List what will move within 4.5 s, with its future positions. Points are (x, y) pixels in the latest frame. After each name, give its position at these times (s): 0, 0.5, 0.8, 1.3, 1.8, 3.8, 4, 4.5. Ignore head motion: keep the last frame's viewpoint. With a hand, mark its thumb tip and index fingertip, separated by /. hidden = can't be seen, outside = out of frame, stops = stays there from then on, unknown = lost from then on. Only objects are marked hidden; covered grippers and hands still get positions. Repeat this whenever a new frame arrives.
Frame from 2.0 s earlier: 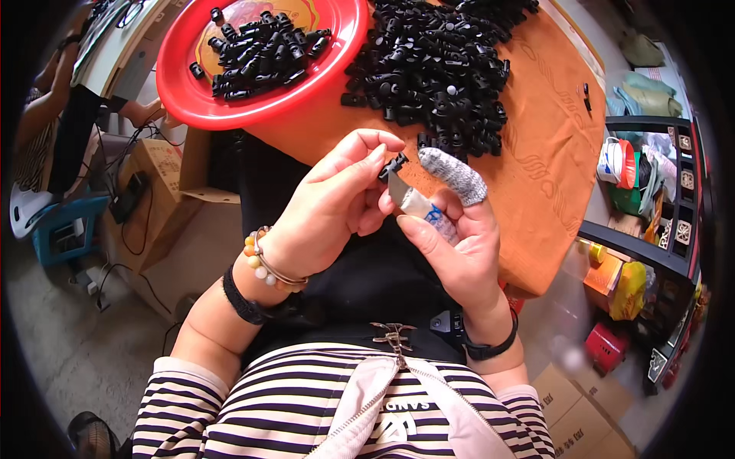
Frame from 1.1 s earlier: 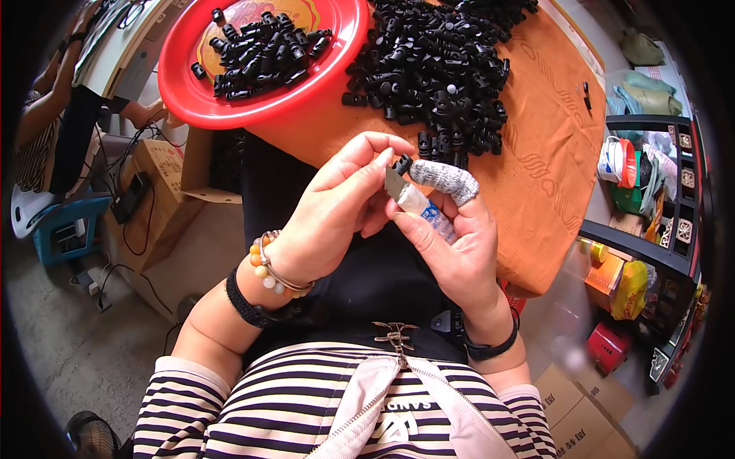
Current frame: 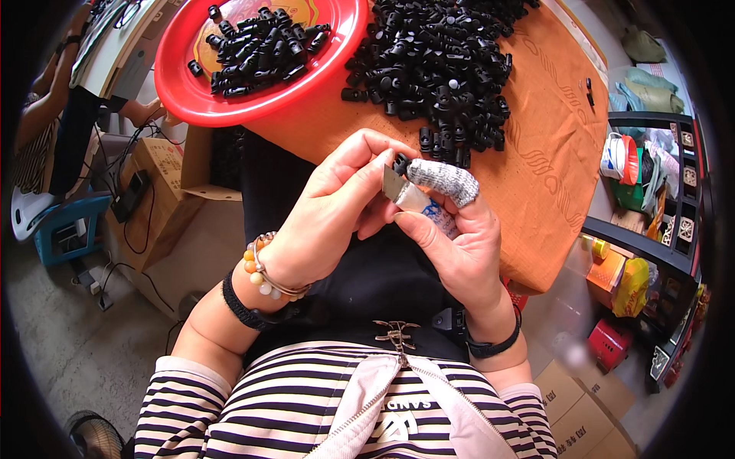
small knife with tape-wrapped handle: (412, 199) (413, 198) (412, 201) (416, 196) (414, 162) (473, 180) (451, 183) (413, 200)
black plastic cord lock: hidden hidden hidden hidden hidden (438, 178) (418, 184) (398, 162)
left hand: (385, 156)/(406, 158) (386, 147)/(409, 156) (385, 150)/(407, 159) (383, 157)/(407, 160) (390, 158)/(410, 164) (420, 174)/(433, 168) (410, 163)/(428, 168) (377, 143)/(395, 148)
right hand: (405, 219)/(412, 173) (407, 218)/(414, 168) (407, 221)/(413, 172) (408, 216)/(412, 170) (411, 181)/(426, 115) (452, 192)/(476, 142) (435, 197)/(458, 137) (405, 215)/(423, 162)

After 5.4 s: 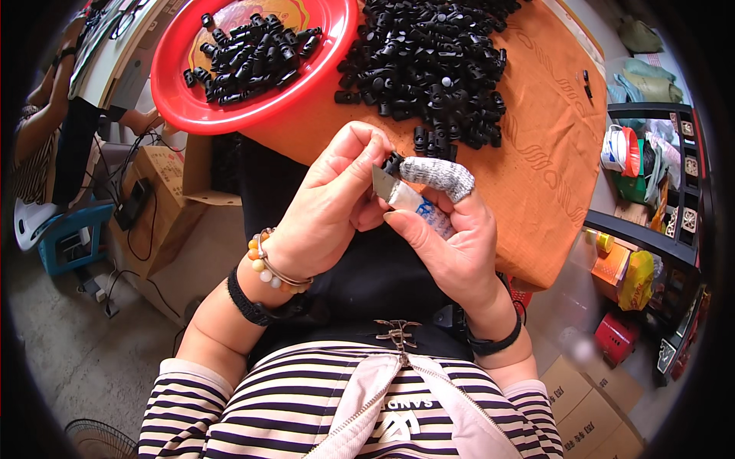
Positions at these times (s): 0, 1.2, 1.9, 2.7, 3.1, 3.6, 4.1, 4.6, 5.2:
small knife with tape-wrapped handle: (404, 197) (403, 201) (406, 196) (427, 150) (434, 151) (463, 149) (483, 161) (465, 158) (478, 164)
black plastic cord lock: (392, 164) (389, 165) (387, 165) (395, 180) (411, 173) (405, 180) outside stops
left hand: (375, 150)/(382, 152) (374, 147)/(382, 149) (370, 145)/(381, 146) (381, 154)/(397, 165) (399, 176)/(409, 158) (416, 205)/(402, 174) (248, 74)/(255, 68) (315, 107)/(328, 89) (413, 182)/(420, 172)
right hand: (397, 216)/(409, 169) (397, 222)/(406, 171) (398, 215)/(402, 170) (417, 170)/(424, 119) (426, 167)/(416, 130) (453, 162)/(450, 133) (464, 163)/(477, 134) (456, 168)/(481, 129) (467, 175)/(497, 140)

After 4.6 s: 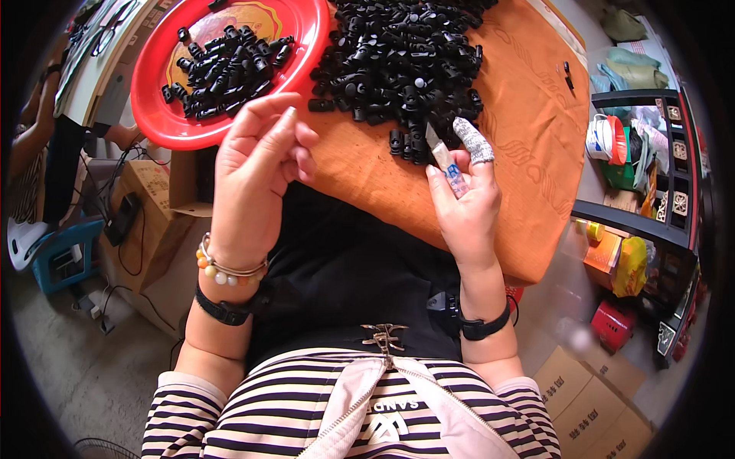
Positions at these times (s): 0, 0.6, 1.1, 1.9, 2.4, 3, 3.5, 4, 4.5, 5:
small knife with tape-wrapped handle: (443, 158) (457, 164) (430, 184) (408, 187) (395, 201) (389, 204) (393, 199) (385, 207) (395, 193) (401, 153)
black plastic cord lock: hidden (436, 162) (399, 177) (374, 173) (381, 170) (376, 175) (366, 187) (371, 178) (364, 190) (371, 191)
left hand: (288, 118)/(300, 98) (389, 187)/(397, 176) (394, 182)/(399, 166) (364, 165)/(375, 144) (362, 161)/(380, 153) (359, 156)/(368, 162) (356, 163)/(367, 163) (358, 160)/(366, 164) (357, 160)/(369, 160) (367, 168)/(377, 168)
right hand: (435, 169)/(458, 129) (446, 175)/(475, 138) (418, 197)/(444, 137) (411, 204)/(414, 159) (393, 214)/(404, 165) (385, 218)/(396, 172) (390, 211)/(394, 168) (383, 223)/(391, 173) (395, 210)/(396, 165) (383, 175)/(396, 122)

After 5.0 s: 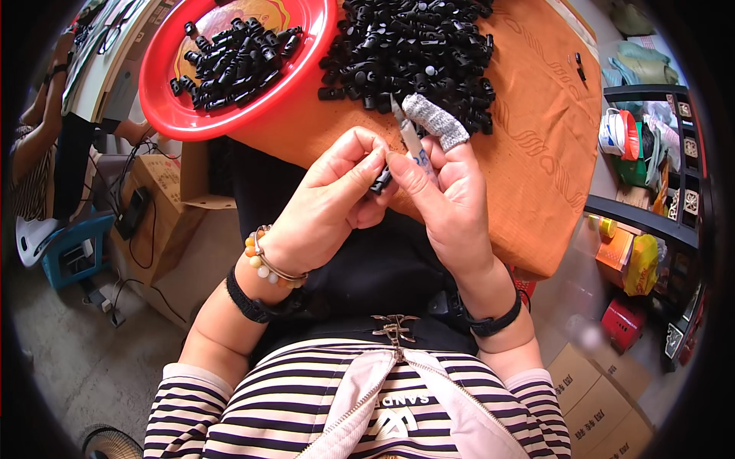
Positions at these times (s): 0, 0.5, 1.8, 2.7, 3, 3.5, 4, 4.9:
small knife with tape-wrapped handle: (412, 140) (413, 146) (392, 183) (456, 141) (458, 145) (447, 127) (458, 130) (430, 141)
black plastic cord lock: (381, 179) (376, 169) (367, 167) (327, 131) (212, 62) hidden hidden hidden
black plastic cord lock: hidden hidden hidden hidden hidden hidden (437, 133) (400, 180)
left hand: (377, 155)/(388, 155) (366, 145)/(376, 154) (357, 144)/(365, 148) (315, 115)/(330, 114) (191, 82)/(217, 50) (344, 136)/(361, 117) (379, 150)/(389, 138) (389, 166)/(399, 175)
right hand: (394, 162)/(406, 109) (419, 169)/(419, 119) (384, 204)/(389, 155) (435, 153)/(449, 115) (442, 156)/(471, 120) (435, 138)/(468, 99) (443, 141)/(454, 130) (419, 161)/(427, 108)

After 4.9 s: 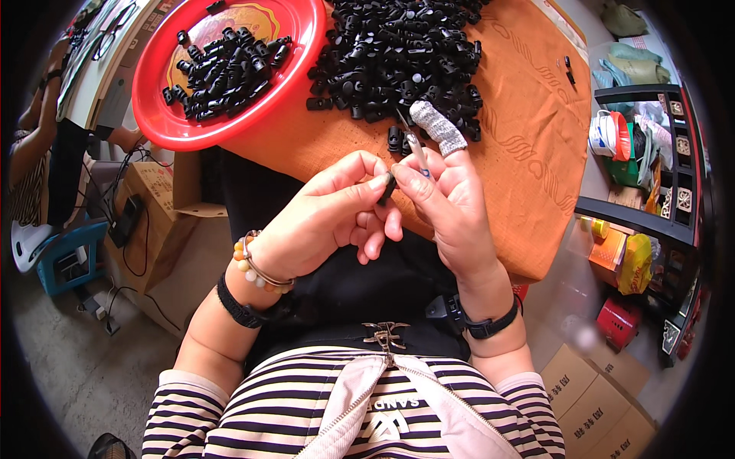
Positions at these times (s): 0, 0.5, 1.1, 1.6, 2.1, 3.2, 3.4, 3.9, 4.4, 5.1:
small knife with tape-wrapped handle: (417, 150) (392, 187) (385, 193) (382, 195) (382, 198) (387, 152) (428, 134) (436, 153) (445, 152) (453, 153)
black plastic cord lock: (387, 189) (365, 164) (368, 164) (367, 167) (366, 173) (364, 189) (359, 174) hidden hidden hidden
left hand: (376, 176)/(386, 184) (346, 156)/(372, 148) (348, 162)/(367, 154) (344, 170)/(361, 159) (344, 174)/(359, 169) (355, 167)/(375, 173) (347, 164)/(369, 163) (169, 93)/(206, 49) (335, 147)/(359, 135) (367, 168)/(386, 156)
right hand: (406, 171)/(414, 117) (394, 201)/(403, 137) (387, 210)/(389, 155) (388, 211)/(387, 161) (387, 214)/(382, 168) (374, 169)/(383, 118) (410, 149)/(423, 109) (422, 168)/(452, 136) (434, 164)/(474, 121) (432, 173)/(456, 124)

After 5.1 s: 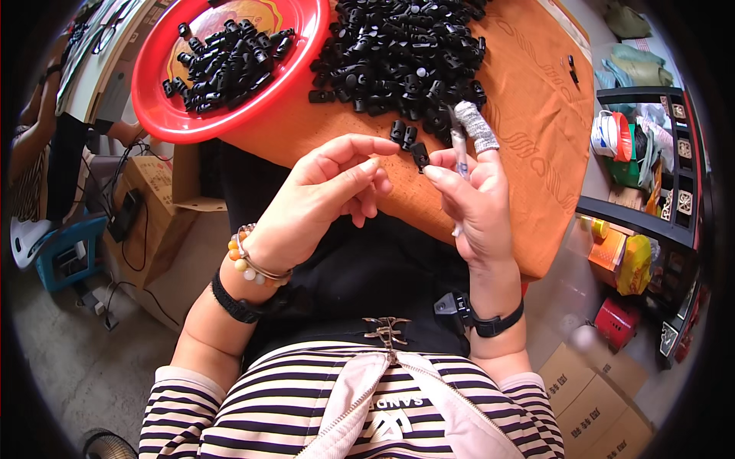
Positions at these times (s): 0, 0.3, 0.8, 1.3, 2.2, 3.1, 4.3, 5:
small knife with tape-wrapped handle: (459, 149) (437, 164) (389, 182) (381, 192) (387, 187) (388, 188) (454, 137) (428, 139)
black plastic cord lock: (420, 156) (391, 169) (353, 156) (360, 161) (349, 181) (348, 186) (297, 111) hidden
left hand: (373, 161)/(392, 150) (378, 157)/(405, 155) (341, 133)/(365, 139) (351, 140)/(367, 148) (353, 155)/(360, 159) (352, 156)/(361, 162) (271, 99)/(300, 102) (334, 135)/(356, 121)
right hand: (437, 168)/(462, 121) (417, 184)/(425, 126) (391, 197)/(399, 142) (381, 207)/(386, 151) (386, 206)/(388, 157) (388, 205)/(386, 158) (430, 153)/(448, 109) (422, 153)/(448, 116)

